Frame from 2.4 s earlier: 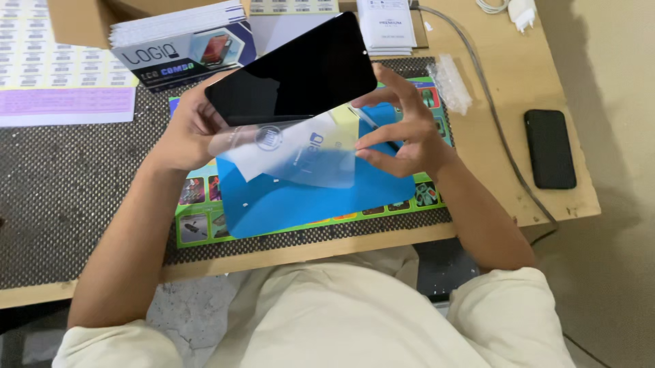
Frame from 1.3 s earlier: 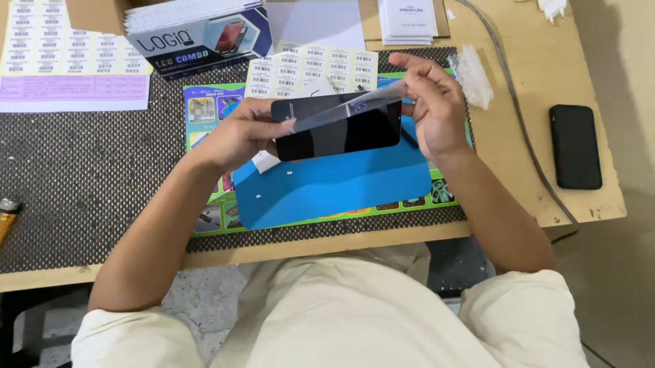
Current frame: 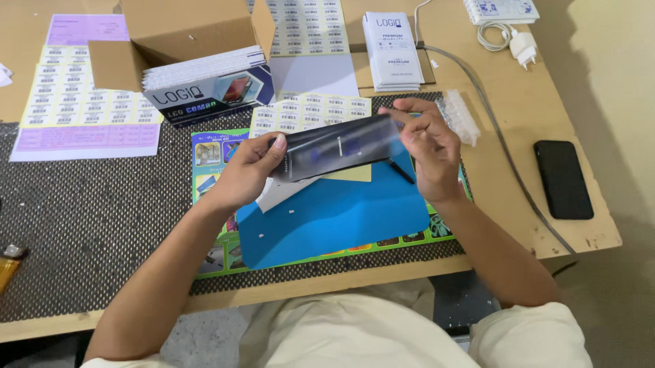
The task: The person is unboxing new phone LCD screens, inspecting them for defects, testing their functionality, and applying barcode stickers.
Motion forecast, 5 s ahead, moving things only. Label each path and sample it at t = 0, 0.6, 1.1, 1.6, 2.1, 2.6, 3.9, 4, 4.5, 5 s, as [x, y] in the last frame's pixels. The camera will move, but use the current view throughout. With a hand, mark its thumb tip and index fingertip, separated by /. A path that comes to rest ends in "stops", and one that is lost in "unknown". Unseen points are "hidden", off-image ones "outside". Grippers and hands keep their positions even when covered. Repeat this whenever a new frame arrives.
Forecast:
phone LCD screen with orange flex cable: [338, 149] [322, 119] [347, 130] [340, 121] [341, 122] [359, 156] [348, 148] [337, 162] [332, 169] [329, 167]
clear printed protective film: [343, 141] [322, 119] [347, 130] [340, 121] [341, 122] [359, 156] [348, 148] [337, 162] [332, 169] [329, 167]
left hand: [276, 140]/[291, 154] [265, 128]/[294, 130] [296, 148]/[313, 123] [292, 147]/[306, 122] [280, 145]/[301, 124] [293, 152]/[319, 147] [337, 184]/[338, 168] [337, 178]/[335, 177] [316, 169]/[324, 192] [316, 163]/[326, 181]
right hand: [407, 130]/[406, 142] [431, 101]/[422, 101] [331, 207]/[308, 171] [361, 162]/[353, 110] [393, 116]/[407, 82] [406, 147]/[404, 138] [345, 170]/[349, 134] [336, 183]/[336, 142] [337, 188]/[329, 156] [336, 184]/[331, 156]

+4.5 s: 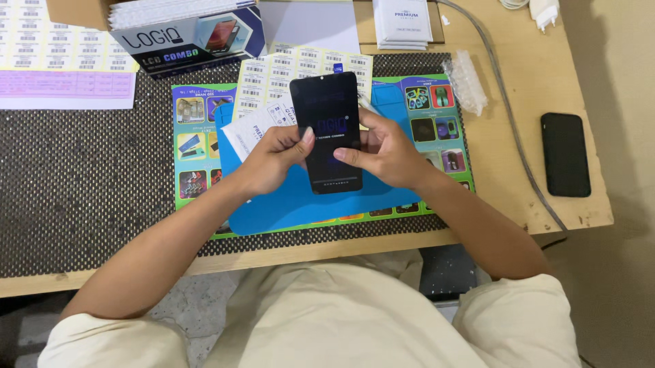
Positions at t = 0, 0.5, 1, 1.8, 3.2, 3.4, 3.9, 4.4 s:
phone LCD screen with orange flex cable: [330, 133] [326, 130] [326, 117] [349, 75] [295, 87] [297, 90] [268, 84] [285, 88]
clear printed protective film: [330, 133] [326, 130] [326, 117] [349, 75] hidden hidden hidden hidden
clear pen with black cap: [383, 130] [383, 130] hidden hidden [375, 113] [377, 107] hidden hidden
left hand: [313, 132]/[319, 158] [313, 126]/[323, 146] [321, 134]/[327, 125] [333, 147]/[329, 144] [295, 114]/[293, 82] [311, 131]/[297, 84] [279, 101]/[269, 78] [305, 118]/[284, 84]
right hand: [334, 154]/[327, 119] [334, 149]/[329, 119] [339, 140]/[341, 108] [365, 108]/[363, 93] [369, 116]/[372, 91] [377, 119]/[374, 88] [340, 134]/[341, 122] [332, 116]/[335, 108]

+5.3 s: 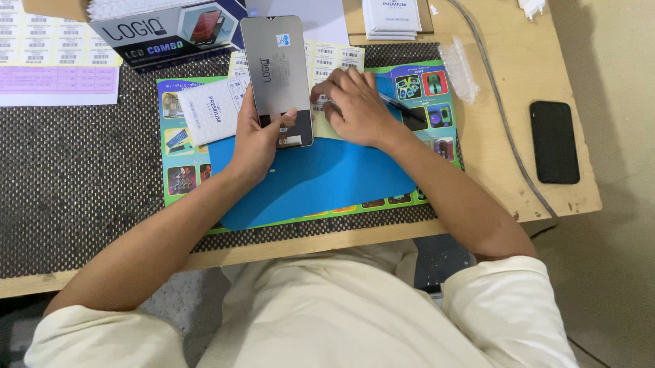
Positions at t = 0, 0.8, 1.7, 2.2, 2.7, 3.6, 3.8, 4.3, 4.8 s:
phone LCD screen with orange flex cable: [277, 82] [298, 91] [317, 108] [307, 122] [318, 156] [318, 162] stops
clear pen with black cap: [397, 106] [397, 106] [397, 106] [397, 106] [397, 106] [390, 102] [391, 97] [378, 111] [365, 122]
small barcode sticker: [319, 104] [361, 85] [315, 121] [311, 132] [319, 163] stops
left hand: [294, 109]/[274, 75] [312, 130]/[293, 79] [321, 146]/[319, 118] [292, 115]/[313, 114] [292, 116]/[291, 100] [311, 176]/[303, 131] [310, 180]/[306, 131] [314, 175]/[301, 134] [315, 175]/[301, 133]
right hand: [324, 107]/[317, 96] [360, 87]/[361, 88] [327, 116]/[344, 88] [320, 122]/[318, 115] [322, 146]/[316, 129] [389, 108]/[389, 105] [382, 101]/[396, 100] [342, 139]/[349, 124] [328, 145]/[344, 143]

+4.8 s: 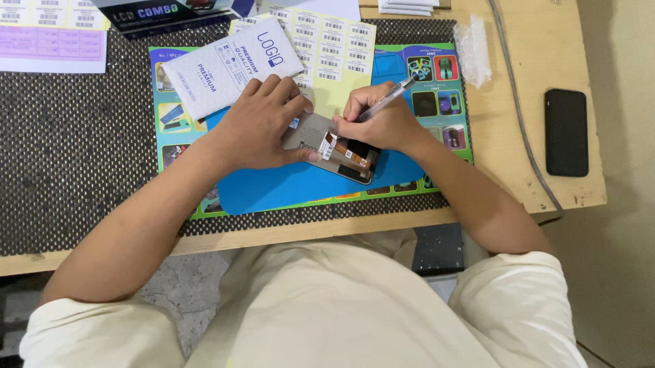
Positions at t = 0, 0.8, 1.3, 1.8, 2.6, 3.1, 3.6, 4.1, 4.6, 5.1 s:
phone LCD screen with orange flex cable: [324, 144] [326, 145] [327, 144] [327, 145] [330, 141] [349, 123] [391, 37] [354, 40] hidden hidden
white LOGIQ sleeve: [234, 68] [234, 68] [234, 68] [234, 68] [234, 68] [235, 68] [260, 71] [279, 85] [277, 92] outside
clear pen with black cap: [381, 103] [378, 102] [380, 101] [381, 103] [356, 96] [366, 99] [376, 102] stops
small barcode sticker: [327, 146] [327, 146] [328, 145] [328, 146] [328, 144] [350, 129] [388, 45] [346, 48] hidden hidden
left hand: [319, 157]/[305, 111] [319, 157]/[305, 113] [320, 162]/[306, 109] [319, 162]/[306, 110] [312, 172]/[306, 103] [311, 120]/[295, 47] [301, 103]/[263, 21] [323, 110]/[285, 35] [303, 85]/[289, 24] outside
right hand: [334, 126]/[351, 125] [333, 125]/[348, 126] [334, 120]/[350, 127] [332, 117]/[353, 128] [361, 100]/[368, 89] [358, 122]/[346, 47] [411, 49]/[448, 0] [390, 63]/[422, 30] [340, 96]/[343, 77] [347, 90]/[343, 72]

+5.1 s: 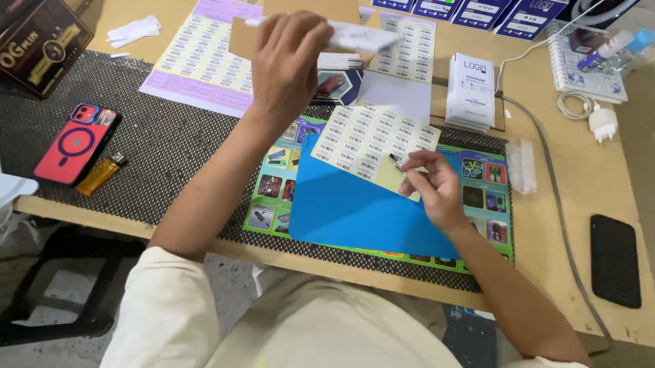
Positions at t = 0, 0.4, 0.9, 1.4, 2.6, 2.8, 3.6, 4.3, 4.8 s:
white LOGIQ sleeve: [327, 34] [319, 57] hidden hidden hidden hidden hidden hidden hidden
white LOGIQ sleeve: [473, 88] [473, 88] [473, 88] [484, 100] [386, 176] [385, 179] [362, 149] [356, 148] [356, 148]
phone LCD screen with orange flex cable: hidden hidden hidden hidden hidden hidden [446, 138] [410, 170] [418, 130]
left hand: [308, 35]/[325, 33] [330, 46]/[317, 56] [376, 173]/[378, 158] [373, 175]/[372, 164] [392, 173]/[393, 136] [398, 215]/[401, 142] [378, 176]/[385, 126] [387, 174]/[388, 182] [405, 189]/[408, 172]
right hand: [410, 172]/[410, 159] [398, 184]/[393, 178] [456, 155]/[456, 138] [476, 139]/[480, 119] [431, 170]/[430, 158] [429, 169]/[418, 165] [497, 131]/[477, 133] [426, 164]/[416, 180] [413, 174]/[406, 179]

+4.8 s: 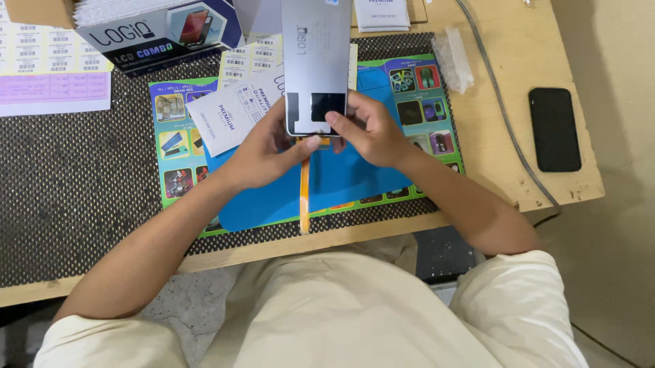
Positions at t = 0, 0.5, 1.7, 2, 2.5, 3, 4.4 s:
phone LCD screen with orange flex cable: [316, 59] [336, 55] [333, 64] [335, 63] [372, 40] [383, 33] [308, 132]
left hand: [325, 138]/[322, 116] [317, 141]/[324, 145] [315, 142]/[311, 136] [319, 141]/[310, 134] [312, 133]/[329, 127] [323, 165]/[333, 159] [318, 155]/[317, 153]
right hand: [330, 116]/[325, 122] [345, 110]/[338, 120] [338, 120]/[332, 126] [338, 118]/[332, 119] [373, 79]/[368, 89] [383, 59]/[391, 82] [336, 132]/[313, 162]

